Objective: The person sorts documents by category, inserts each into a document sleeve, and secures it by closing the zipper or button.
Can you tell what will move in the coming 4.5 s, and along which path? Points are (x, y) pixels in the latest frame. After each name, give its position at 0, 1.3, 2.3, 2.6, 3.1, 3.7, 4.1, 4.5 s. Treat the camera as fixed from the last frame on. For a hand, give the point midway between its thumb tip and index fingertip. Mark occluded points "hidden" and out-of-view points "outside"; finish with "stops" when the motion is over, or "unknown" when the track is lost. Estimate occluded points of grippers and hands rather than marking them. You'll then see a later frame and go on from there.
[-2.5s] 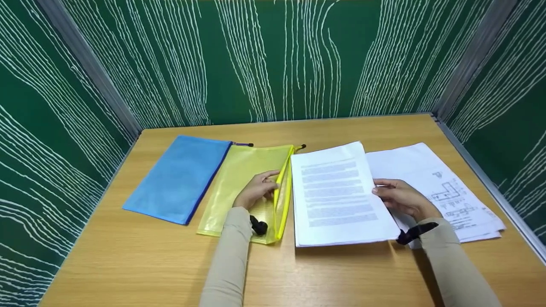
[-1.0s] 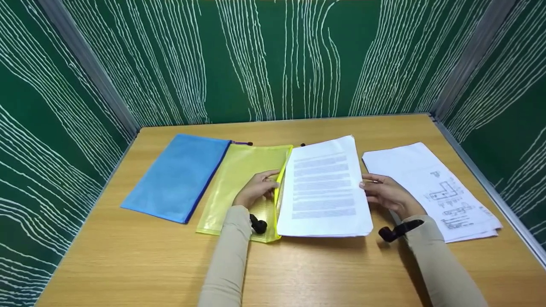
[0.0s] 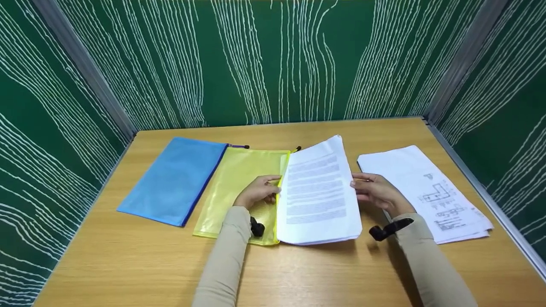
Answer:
stack of printed text pages: (317, 193) (317, 190) (308, 192) (303, 192) (297, 193) (289, 194) (284, 193) (280, 194)
right hand: (360, 178) (359, 177) (350, 181) (346, 182) (341, 182) (333, 182) (329, 182) (326, 183)

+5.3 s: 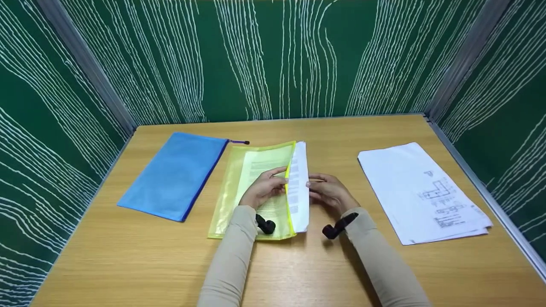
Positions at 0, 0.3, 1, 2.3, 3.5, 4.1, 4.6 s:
stack of printed text pages: (272, 190) (270, 190) (265, 190) (260, 193) stops
left hand: (299, 173) (300, 172) (300, 172) (302, 173) (305, 178) (310, 180) (304, 170)
right hand: (318, 179) (315, 179) (310, 178) (304, 182) (313, 179) (322, 170) (329, 159)

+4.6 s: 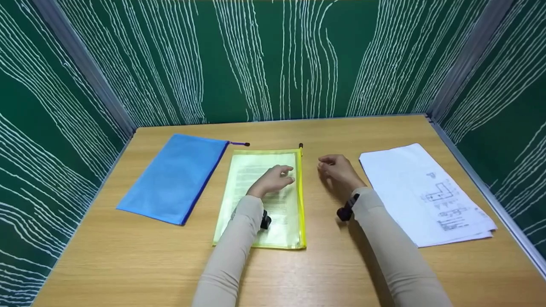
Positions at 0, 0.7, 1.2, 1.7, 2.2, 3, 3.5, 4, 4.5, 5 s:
right hand: (330, 161) (324, 151) (318, 150) (314, 149) (313, 150) (321, 152) (328, 152) (329, 159) stops

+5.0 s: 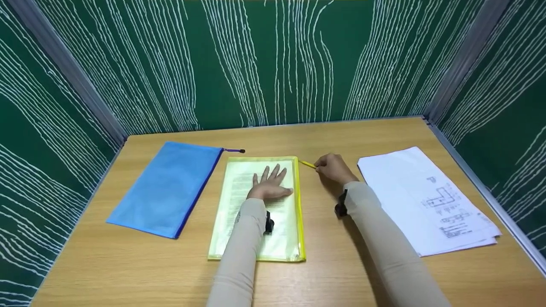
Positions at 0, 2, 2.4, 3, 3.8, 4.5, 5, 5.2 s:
right hand: (326, 167) (327, 178) (327, 178) (327, 179) (329, 182) (331, 186) stops

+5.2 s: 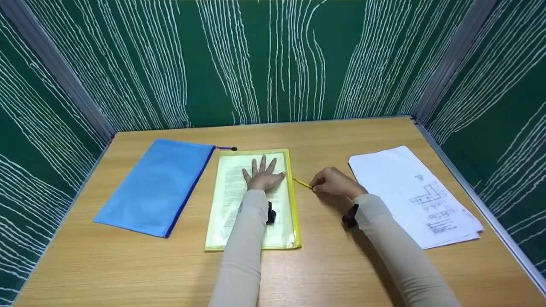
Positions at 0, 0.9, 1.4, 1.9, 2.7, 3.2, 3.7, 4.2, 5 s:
right hand: (323, 187) (325, 192) (326, 195) (330, 202) (343, 214) (351, 222) (352, 223) (351, 222) (343, 212)

